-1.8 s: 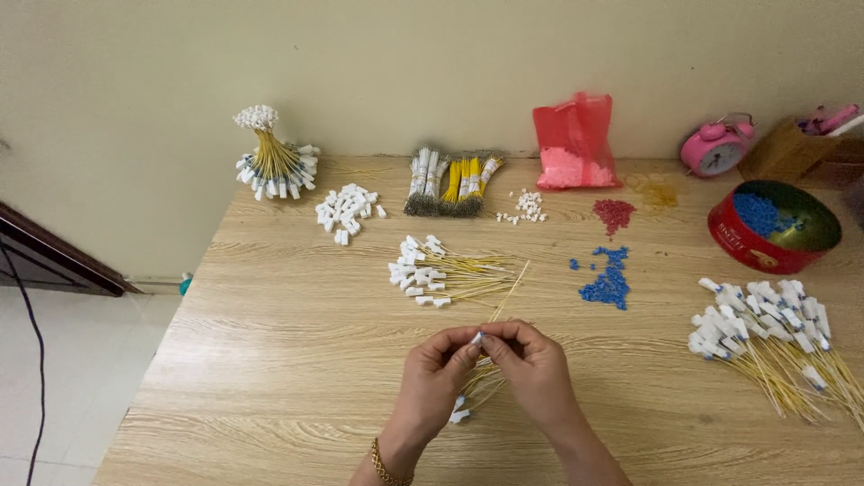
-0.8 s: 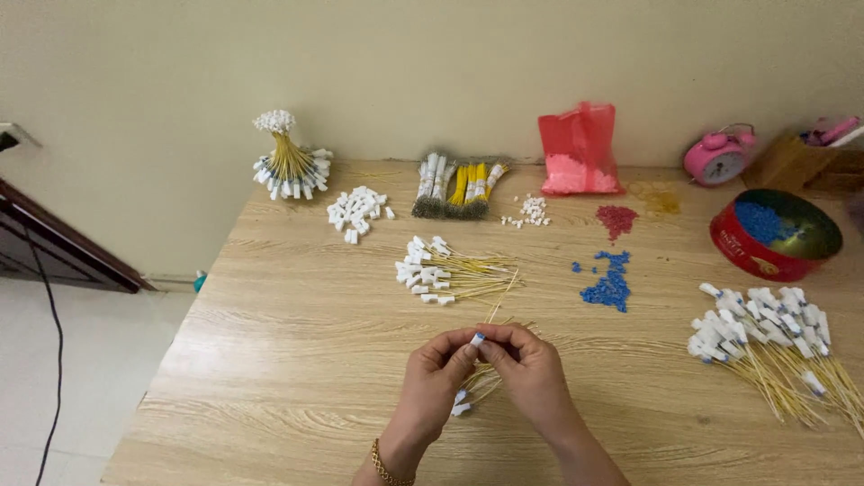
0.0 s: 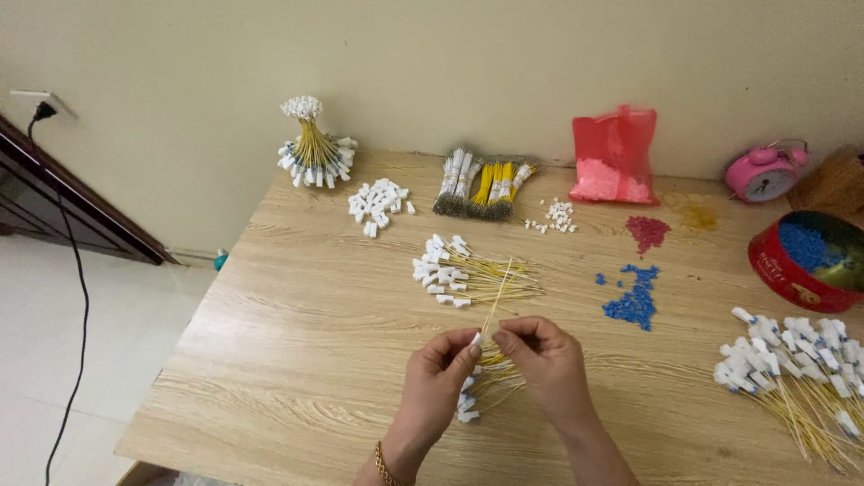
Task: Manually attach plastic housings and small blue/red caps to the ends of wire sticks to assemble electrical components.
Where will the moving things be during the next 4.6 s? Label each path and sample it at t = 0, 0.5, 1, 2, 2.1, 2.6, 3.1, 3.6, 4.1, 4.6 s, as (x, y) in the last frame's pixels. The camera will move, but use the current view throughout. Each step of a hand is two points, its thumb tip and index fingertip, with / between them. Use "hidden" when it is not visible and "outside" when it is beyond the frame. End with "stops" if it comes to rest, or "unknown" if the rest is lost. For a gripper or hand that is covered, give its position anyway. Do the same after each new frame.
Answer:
white plastic housing with wires: (462, 302) (462, 302) (462, 302) (462, 302) (462, 299) (469, 301) (487, 327) (487, 326) (470, 351) (467, 344)
left hand: (477, 349)/(480, 338) (482, 352)/(486, 337) (493, 355)/(498, 341) (458, 328)/(460, 317) (457, 311)/(457, 301) (470, 307)/(464, 304) (488, 334)/(493, 324) (485, 332)/(491, 325) (465, 347)/(465, 343) (453, 304)/(451, 292)
right hand: (504, 335)/(503, 329) (494, 340)/(491, 335) (507, 337)/(498, 337) (623, 282)/(626, 280) (616, 278)/(622, 278) (578, 276)/(582, 279) (496, 323)/(492, 316) (494, 335)/(488, 321) (571, 295)/(573, 288) (598, 278)/(607, 280)

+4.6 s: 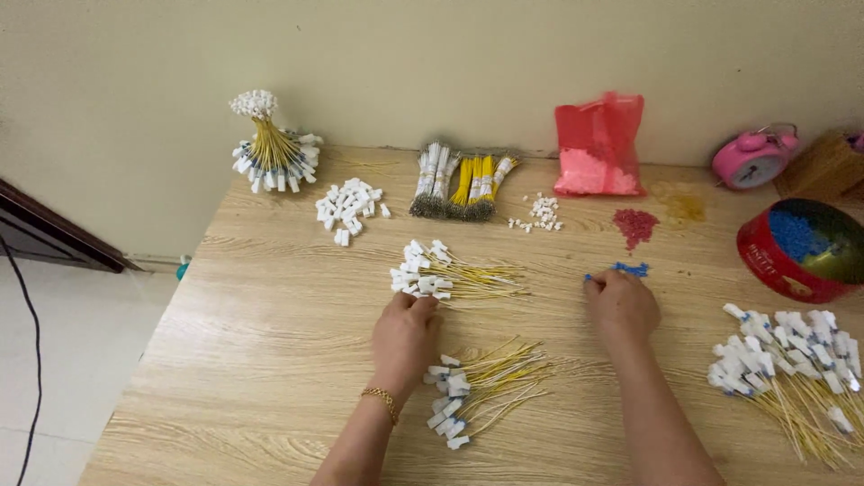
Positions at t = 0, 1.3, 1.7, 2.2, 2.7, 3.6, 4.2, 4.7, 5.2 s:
white plastic housing with wires: hidden (418, 330) (423, 323) (431, 308) (463, 345) (450, 368) (452, 358) hidden hidden
white plastic housing with wires: hidden hidden hidden hidden (420, 304) (420, 304) (432, 318) (442, 330) (458, 337)
small blue cap: hidden (460, 245) (463, 240) (465, 280) (468, 340) hidden hidden hidden hidden
left hand: (434, 317)/(432, 303) (418, 342)/(423, 327) (424, 337)/(428, 324) (435, 317)/(440, 304) (465, 357)/(470, 339) (435, 364)/(440, 352) (426, 304)/(423, 298) (440, 339)/(445, 325) (447, 342)/(459, 325)
right hand: (588, 282)/(597, 284) (536, 278)/(539, 270) (464, 242)/(459, 233) (480, 274)/(483, 274) (476, 347)/(469, 338) (585, 288)/(586, 277) (577, 279)/(582, 276) (485, 336)/(478, 327) (478, 349)/(472, 338)

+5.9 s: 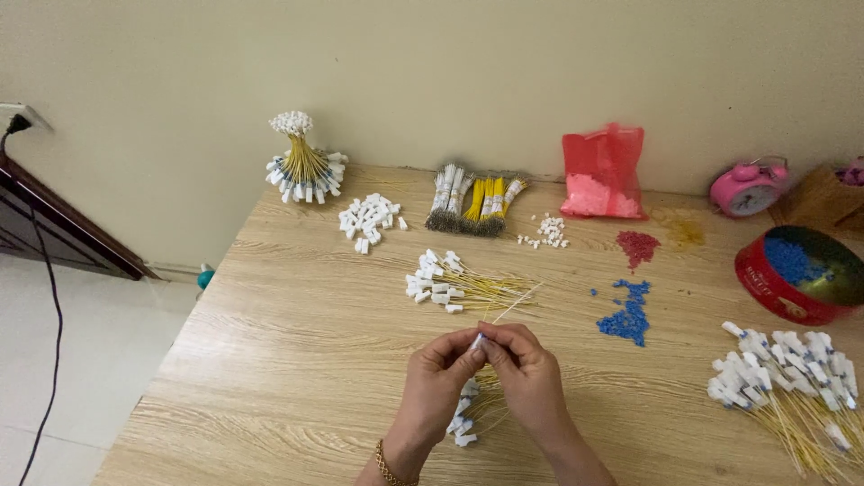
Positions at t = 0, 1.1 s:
white plastic housing with wires: (478, 342) (467, 357)
left hand: (480, 350)/(485, 334) (455, 307)/(454, 295)
right hand: (486, 345)/(480, 332) (594, 288)/(604, 289)

